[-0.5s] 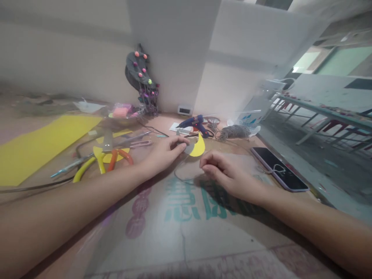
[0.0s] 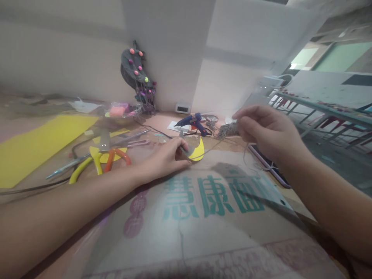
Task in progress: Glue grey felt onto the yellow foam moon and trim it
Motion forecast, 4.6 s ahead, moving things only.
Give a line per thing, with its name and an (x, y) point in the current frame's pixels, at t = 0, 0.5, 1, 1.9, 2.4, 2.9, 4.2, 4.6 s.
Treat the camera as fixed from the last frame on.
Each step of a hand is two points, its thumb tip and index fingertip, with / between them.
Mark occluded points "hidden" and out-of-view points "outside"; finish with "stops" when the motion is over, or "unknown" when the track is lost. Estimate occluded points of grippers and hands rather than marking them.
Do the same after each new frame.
yellow and grey foam moon: (195, 153) (198, 154) (198, 150) (198, 160) (196, 162) (193, 164) (196, 167) (199, 165)
grey yarn strand: (216, 144) (215, 145) (203, 154) (203, 155) (201, 157) (199, 158) (199, 157) hidden
left hand: (191, 163)/(187, 152) (193, 161)/(187, 152) (192, 157)/(186, 149) (196, 167)/(189, 156) (187, 150)/(190, 141) (191, 151)/(190, 151) (192, 153)/(192, 130) (191, 148)/(191, 129)
right hand: (238, 120)/(234, 120) (229, 135)/(227, 135) (208, 152)/(208, 146) (208, 153)/(206, 154) (207, 156)/(206, 158) (206, 158)/(204, 160) (209, 153)/(197, 152) (212, 146)/(204, 141)

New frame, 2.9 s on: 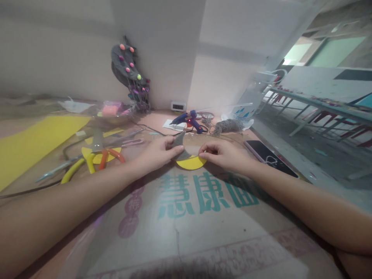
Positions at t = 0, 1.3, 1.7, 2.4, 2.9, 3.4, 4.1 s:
yellow and grey foam moon: (189, 161) (191, 165) (195, 162) (196, 164) (192, 146) (192, 149) (198, 145)
left hand: (186, 148)/(186, 149) (187, 151)/(187, 127) (185, 145)/(185, 126) (187, 149)/(190, 133) (178, 136)/(176, 122) (180, 136)/(179, 125) (184, 146)/(182, 153)
right hand: (202, 155)/(200, 157) (204, 150)/(192, 149) (207, 143)/(199, 138) (197, 153)/(199, 154) (212, 135)/(213, 139) (201, 145)/(204, 152) (198, 147)/(203, 162)

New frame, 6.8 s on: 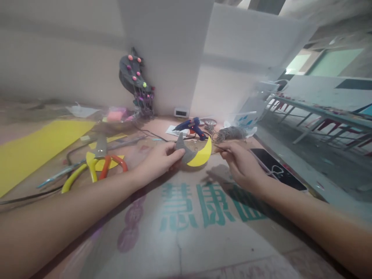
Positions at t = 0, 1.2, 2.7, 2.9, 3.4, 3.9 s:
small pink thread snips: (220, 147) (200, 162) (198, 164) stops
right hand: (222, 152)/(215, 150) (205, 165)/(199, 157) (204, 170)/(198, 159) stops

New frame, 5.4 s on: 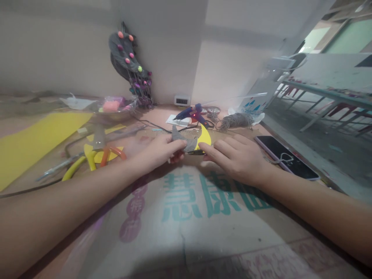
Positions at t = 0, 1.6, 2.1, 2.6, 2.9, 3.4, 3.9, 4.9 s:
yellow and grey foam moon: (195, 143) (195, 150) (195, 135) (201, 143) (201, 144) (204, 144) (196, 154) (192, 157)
grey yarn strand: hidden hidden hidden hidden hidden hidden (196, 152) (195, 161)
small pink thread snips: (199, 153) (126, 116) (123, 148) stops
left hand: (187, 144)/(180, 157) (190, 144)/(183, 155) (186, 135)/(183, 149) (191, 141)/(187, 151) (191, 142)/(191, 146) (190, 135)/(187, 144) (188, 139)/(189, 133) (194, 144)/(187, 157)
right hand: (206, 161)/(201, 146) (136, 117)/(128, 114) (213, 130)/(222, 144) (207, 140)/(208, 144) (205, 146)/(206, 146) (206, 149)/(205, 147) (204, 158)/(200, 158) (198, 154)/(204, 166)

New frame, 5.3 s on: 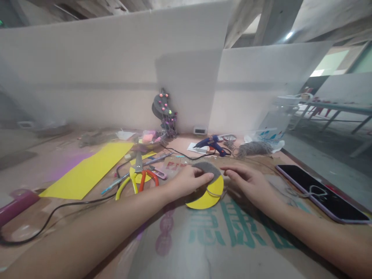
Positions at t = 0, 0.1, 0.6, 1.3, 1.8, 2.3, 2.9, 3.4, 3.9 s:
yellow and grey foam moon: (213, 187) (214, 188) (214, 191) (215, 189) (214, 191) (213, 194) (212, 186) (207, 177) (206, 179)
grey yarn strand: (214, 195) (215, 196) (216, 198) (216, 196) (216, 197) (215, 201) (214, 189) (221, 170) hidden
left hand: (214, 175)/(207, 186) (215, 177)/(208, 188) (215, 178)/(207, 191) (215, 176)/(209, 188) (214, 176)/(208, 188) (215, 179)/(207, 190) (210, 170)/(202, 183) (205, 162)/(198, 175) (204, 163)/(196, 176)
right hand: (226, 172)/(220, 171) (224, 175)/(219, 176) (220, 177)/(222, 188) (223, 172)/(226, 182) (220, 178)/(222, 184) (219, 179)/(222, 188) (220, 192)/(218, 191) (246, 167)/(241, 167) unknown

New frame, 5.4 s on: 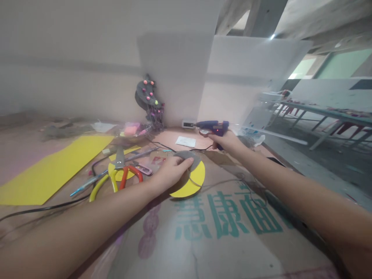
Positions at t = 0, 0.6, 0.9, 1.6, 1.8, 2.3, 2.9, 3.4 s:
blue hot glue gun: (214, 126) (230, 169) (228, 172) (226, 176) (226, 174) (226, 176) (227, 175) hidden
right hand: (209, 137)/(207, 138) (220, 177)/(221, 179) (220, 179)/(220, 179) (215, 182)/(218, 177) (216, 181)/(217, 175) (215, 183)/(219, 181) (215, 181)/(217, 178) unknown

